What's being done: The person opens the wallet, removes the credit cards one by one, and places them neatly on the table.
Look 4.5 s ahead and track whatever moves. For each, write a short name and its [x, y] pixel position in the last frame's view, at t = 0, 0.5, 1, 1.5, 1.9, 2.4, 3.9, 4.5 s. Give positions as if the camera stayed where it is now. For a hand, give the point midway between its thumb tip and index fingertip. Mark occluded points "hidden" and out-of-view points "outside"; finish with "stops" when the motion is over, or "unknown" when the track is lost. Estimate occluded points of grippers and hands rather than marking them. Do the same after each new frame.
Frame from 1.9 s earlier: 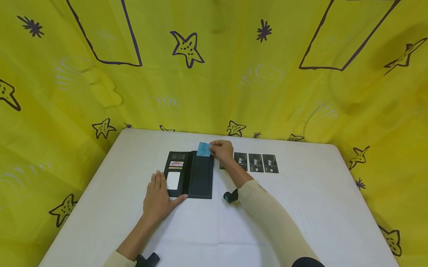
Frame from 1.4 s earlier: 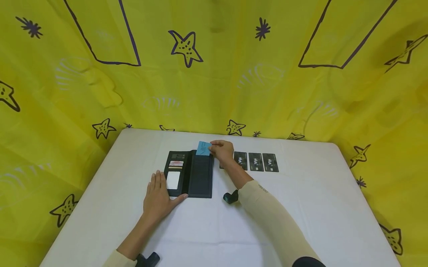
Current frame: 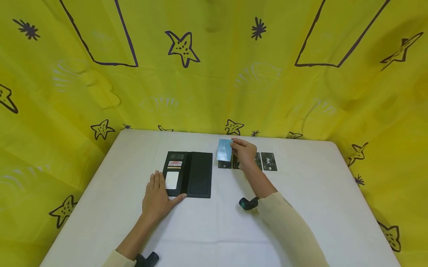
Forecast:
blue card: [225, 150] [236, 155] [249, 159] [264, 162] [278, 163] [285, 162] stops
right hand: [235, 141] [247, 145] [260, 150] [274, 152] [287, 153] [293, 153] stops

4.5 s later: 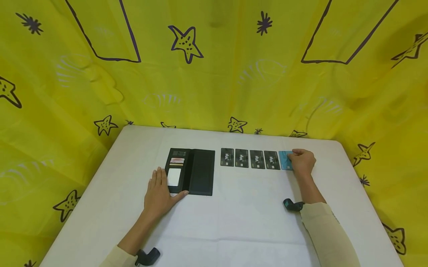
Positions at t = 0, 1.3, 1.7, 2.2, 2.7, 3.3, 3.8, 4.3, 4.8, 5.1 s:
right hand: [295, 153] [296, 153] [295, 154] [294, 155] [296, 153] [278, 145] [251, 143] [225, 147] [202, 156] [196, 160]

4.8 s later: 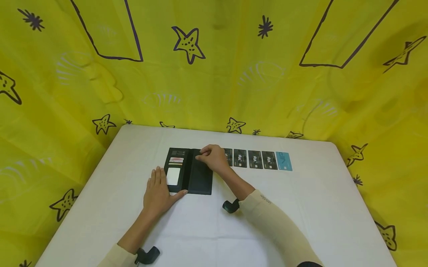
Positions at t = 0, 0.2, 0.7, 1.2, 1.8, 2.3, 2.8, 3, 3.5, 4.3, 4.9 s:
gold card: [175, 164] [175, 164] [175, 164] [175, 164] [175, 164] [175, 163] [175, 163] [175, 162] [176, 162] [176, 160] [178, 152]
right hand: [202, 156] [196, 159] [185, 166] [185, 166] [185, 166] [186, 164] [186, 160] [185, 160] [184, 164] [185, 156] [187, 145]

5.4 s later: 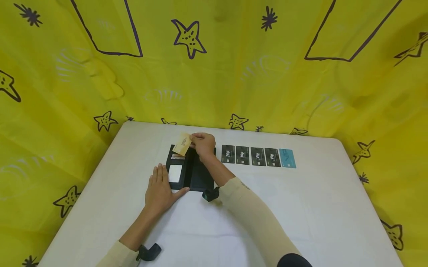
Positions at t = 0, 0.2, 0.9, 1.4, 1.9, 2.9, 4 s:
gold card: [183, 145] [186, 146] [194, 155] [205, 161] [212, 166] [228, 174] [228, 177]
right hand: [194, 136] [197, 137] [204, 144] [214, 151] [221, 156] [236, 163] [235, 169]

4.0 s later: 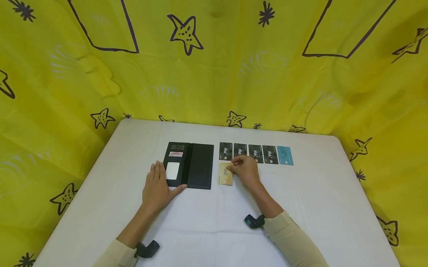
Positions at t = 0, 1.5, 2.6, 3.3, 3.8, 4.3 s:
right hand: [233, 166] [231, 168] [225, 158] [199, 153] [184, 155] [182, 157]

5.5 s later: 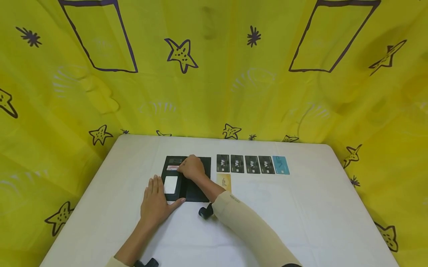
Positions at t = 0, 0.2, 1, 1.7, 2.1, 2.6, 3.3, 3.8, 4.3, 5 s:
pale pink patterned card: [173, 168] [173, 168] [174, 165] [174, 164] [174, 162] [175, 160] [181, 160] [184, 164] [191, 170] [202, 179]
right hand: [183, 171] [183, 169] [184, 162] [182, 161] [182, 159] [184, 154] [189, 149] [192, 154] [199, 159] [210, 168]

